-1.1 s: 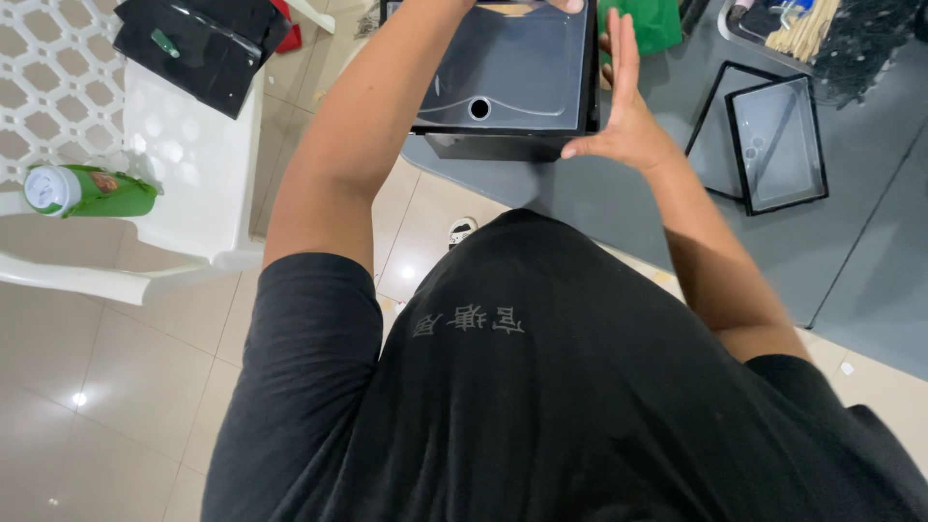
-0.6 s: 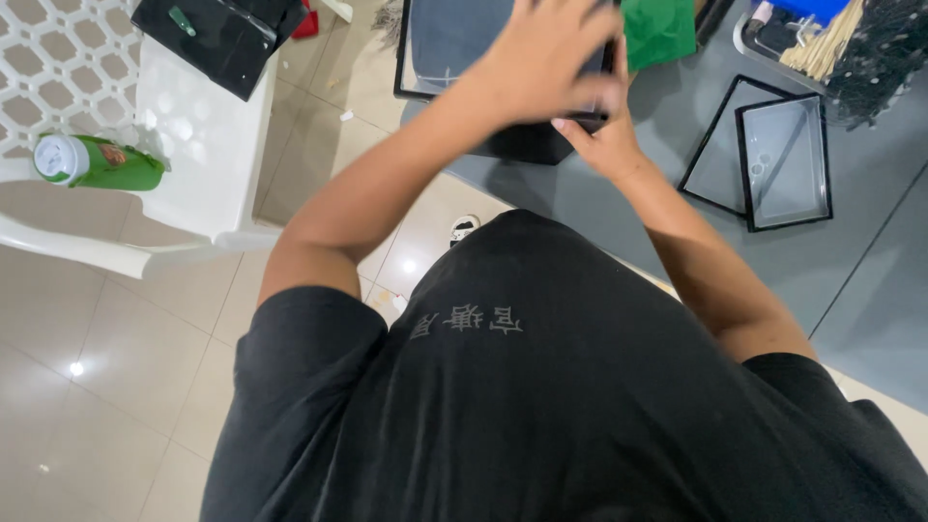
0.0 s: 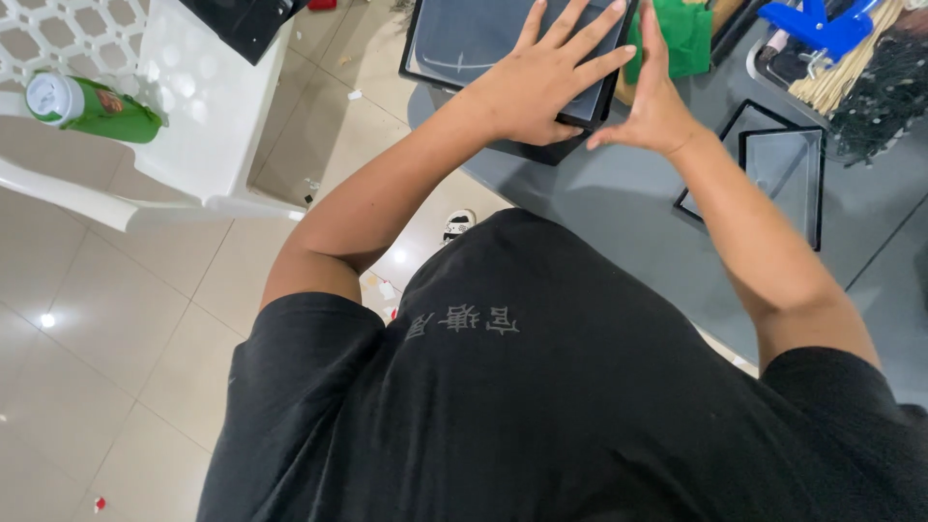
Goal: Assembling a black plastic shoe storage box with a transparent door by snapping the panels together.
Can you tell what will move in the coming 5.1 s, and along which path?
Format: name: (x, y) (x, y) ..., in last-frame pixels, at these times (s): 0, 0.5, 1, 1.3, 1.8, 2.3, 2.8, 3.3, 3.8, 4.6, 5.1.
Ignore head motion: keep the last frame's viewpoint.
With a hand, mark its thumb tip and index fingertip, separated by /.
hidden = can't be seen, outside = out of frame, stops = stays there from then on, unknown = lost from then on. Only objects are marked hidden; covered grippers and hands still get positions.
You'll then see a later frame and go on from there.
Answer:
black plastic shoe box body: (539, 133) (550, 124) (640, 132) (618, 141) (625, 163) (616, 145) (611, 135) (606, 156) (607, 155) (613, 150) (614, 148)
black-framed transparent door panel: (515, 36) (515, 23) (515, 26) (516, 68) (529, 96) (523, 75) (513, 75) (510, 88) (519, 81) stops
left hand: (571, 136)/(631, 47) (578, 112)/(620, 12) (522, 36)/(528, 6) (497, 82)/(500, 54) (507, 110)/(507, 81) (497, 120)/(507, 75) (489, 129)/(503, 73) (484, 144)/(501, 88) (513, 98)/(514, 70) (518, 95)/(527, 69) (510, 95)/(518, 67)
right hand: (587, 150)/(654, 9) (569, 130)/(657, 2) (554, 123)/outside (528, 141)/(552, 36) (565, 210)/(561, 104) (558, 179)/(560, 78) (551, 171)/(551, 68) (541, 181)/(536, 89) (527, 165)/(540, 82) (587, 71)/(597, 77) (592, 67)/(601, 72)

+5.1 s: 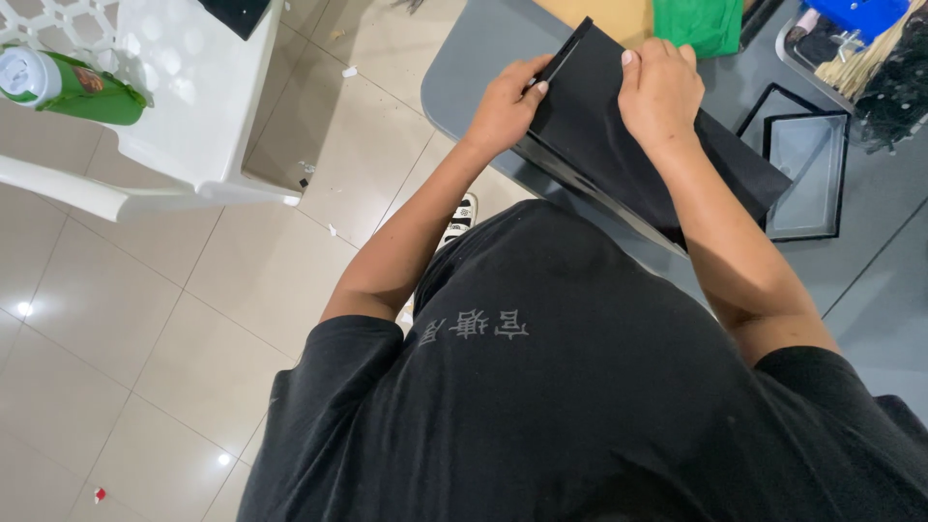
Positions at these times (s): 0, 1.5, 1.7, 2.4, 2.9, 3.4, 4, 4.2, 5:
black plastic shoe box body: (650, 142) (658, 148) (658, 146) (659, 141) (575, 118) (595, 110) (610, 108) (609, 110) (483, 114)
black-framed transparent door panel: (557, 67) (557, 80) (558, 86) (557, 84) (574, 37) (633, 41) (635, 30) (620, 36) (438, 64)
left hand: (542, 85)/(550, 55) (545, 106)/(558, 72) (551, 116)/(558, 78) (561, 150)/(555, 76) (618, 138)/(666, 71) (657, 157)/(712, 107) (541, 8)/outside (535, 40)/outside (405, 146)/(333, 121)
right hand: (631, 57)/(640, 61) (629, 61)/(634, 62) (628, 56)/(636, 60) (634, 42)/(641, 45) outside (770, 58)/(755, 33) (752, 30)/(751, 14) (740, 10)/outside outside

